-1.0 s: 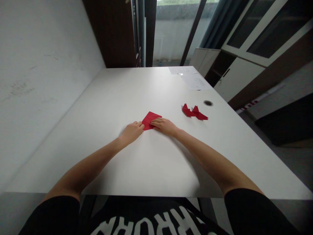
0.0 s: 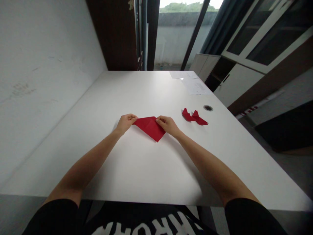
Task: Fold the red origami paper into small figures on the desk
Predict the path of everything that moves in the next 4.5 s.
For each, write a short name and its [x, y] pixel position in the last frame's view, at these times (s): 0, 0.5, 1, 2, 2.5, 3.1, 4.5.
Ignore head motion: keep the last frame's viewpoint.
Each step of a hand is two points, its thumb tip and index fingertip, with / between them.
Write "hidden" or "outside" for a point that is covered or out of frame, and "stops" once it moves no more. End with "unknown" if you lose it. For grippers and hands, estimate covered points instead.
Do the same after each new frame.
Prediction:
red origami paper: [152, 127] [154, 136] [146, 130] [147, 128] [147, 129] [146, 128] [148, 126]
left hand: [139, 118]/[138, 119] [141, 125]/[141, 125] [137, 113]/[138, 113] [141, 132]/[139, 137] [139, 131]/[137, 136] [138, 130]/[135, 134] [144, 140]/[145, 130]
right hand: [157, 120]/[155, 123] [157, 132]/[153, 128] [156, 132]/[149, 131] [151, 133]/[151, 135] [151, 133]/[152, 135] [150, 132]/[152, 133] [151, 130]/[152, 131]

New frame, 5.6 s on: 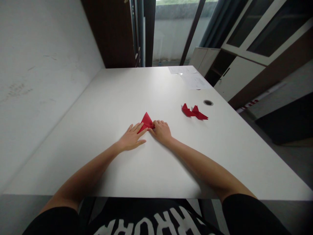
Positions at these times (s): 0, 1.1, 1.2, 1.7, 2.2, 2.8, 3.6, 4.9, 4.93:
red origami paper: [146, 122] [146, 122] [146, 123] [146, 123] [146, 124] [145, 126] [144, 125] [155, 127] [155, 127]
left hand: [146, 141]/[148, 129] [145, 141]/[148, 129] [145, 140]/[148, 129] [143, 142]/[147, 130] [134, 142]/[139, 134] [126, 141]/[131, 136] [140, 129]/[145, 126] [152, 117]/[154, 122] [152, 117]/[154, 122]
right hand: [150, 129]/[154, 126] [156, 125]/[155, 124] [156, 125]/[155, 123] [152, 125]/[152, 123] [156, 125]/[154, 123] [152, 133]/[146, 128] [152, 132]/[146, 127] [156, 117]/[156, 122] [156, 117]/[156, 122]

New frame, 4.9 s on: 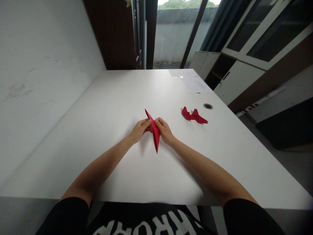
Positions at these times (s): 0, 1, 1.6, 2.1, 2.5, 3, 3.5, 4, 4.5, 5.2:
red origami paper: [154, 131] [155, 135] [154, 135] [151, 128] [155, 128] [156, 126] [154, 127] [149, 126] [151, 123] [150, 126]
left hand: [151, 121]/[153, 125] [154, 127]/[150, 129] [153, 127]/[149, 128] [149, 126]/[149, 120] [152, 127]/[152, 121] [152, 128]/[153, 119] [154, 128]/[154, 114] [148, 119]/[148, 116] [153, 125]/[147, 116] [147, 123]/[150, 117]
right hand: [155, 120]/[156, 125] [153, 124]/[152, 130] [153, 127]/[154, 130] [156, 128]/[156, 128] [156, 126]/[156, 118] [159, 122]/[157, 119] [157, 125]/[155, 122] [152, 127]/[149, 125] [153, 127]/[150, 124] [152, 127]/[151, 128]

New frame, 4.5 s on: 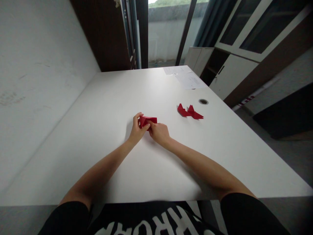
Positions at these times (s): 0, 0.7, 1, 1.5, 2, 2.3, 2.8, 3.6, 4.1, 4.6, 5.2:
red origami paper: [147, 122] [146, 125] [143, 122] [149, 126] [147, 125] [149, 125] [148, 125] [147, 133] [147, 134] [145, 130] [144, 127]
left hand: [149, 124]/[142, 115] [143, 123]/[145, 116] [137, 117]/[139, 116] [145, 126]/[148, 120] [141, 123]/[144, 118] [141, 126]/[145, 119] [144, 122]/[146, 120] [145, 121]/[145, 126] [145, 122]/[146, 124] [141, 117]/[142, 120] [138, 117]/[139, 120]
right hand: [149, 126]/[147, 124] [149, 126]/[148, 127] [152, 121]/[153, 118] [153, 121]/[150, 120] [155, 121]/[151, 119] [157, 116]/[154, 121] [152, 122]/[151, 116] [149, 124]/[149, 127] [148, 124]/[150, 128] [149, 122]/[153, 127] [154, 119]/[155, 122]

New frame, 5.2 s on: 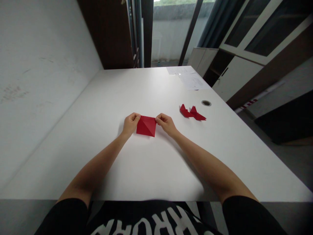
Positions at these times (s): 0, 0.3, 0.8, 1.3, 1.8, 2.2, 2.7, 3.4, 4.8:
red origami paper: [146, 126] [153, 130] [148, 118] [147, 122] [147, 127] [149, 132] [148, 130] [144, 122] [152, 127]
left hand: [140, 116]/[141, 119] [147, 123]/[147, 126] [141, 116]/[139, 120] [144, 118]/[145, 120] [145, 118]/[144, 124] [147, 121]/[147, 123] [144, 117]/[145, 120] [135, 112]/[137, 116] [144, 128]/[146, 124]
right hand: [156, 119]/[157, 121] [156, 118]/[157, 120] [162, 114]/[160, 112] [150, 128]/[146, 127] [151, 124]/[149, 124] [151, 122]/[150, 125] [152, 121]/[152, 125] [157, 116]/[154, 117] [157, 119]/[160, 123]

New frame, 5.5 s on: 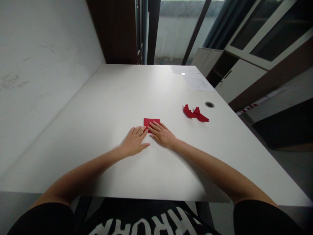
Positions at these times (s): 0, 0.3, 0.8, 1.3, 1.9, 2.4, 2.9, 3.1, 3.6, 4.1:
red origami paper: [152, 125] [152, 126] [152, 126] [152, 126] [154, 128] [155, 128] [154, 127] [154, 125] [154, 123] [152, 116]
left hand: [149, 144]/[149, 130] [147, 147]/[148, 132] [145, 145]/[149, 133] [148, 132]/[150, 127] [152, 134]/[152, 120] [151, 137]/[153, 125] [150, 132]/[152, 125] [149, 131]/[152, 124] [147, 119]/[148, 119] [144, 118]/[143, 118]
right hand: [151, 136]/[147, 127] [155, 134]/[151, 125] [157, 141]/[154, 128] [155, 144]/[151, 131] [161, 144]/[157, 132] [159, 135]/[156, 124] [157, 134]/[155, 126] [159, 131]/[157, 128] [161, 122]/[158, 121] [161, 124]/[158, 120]

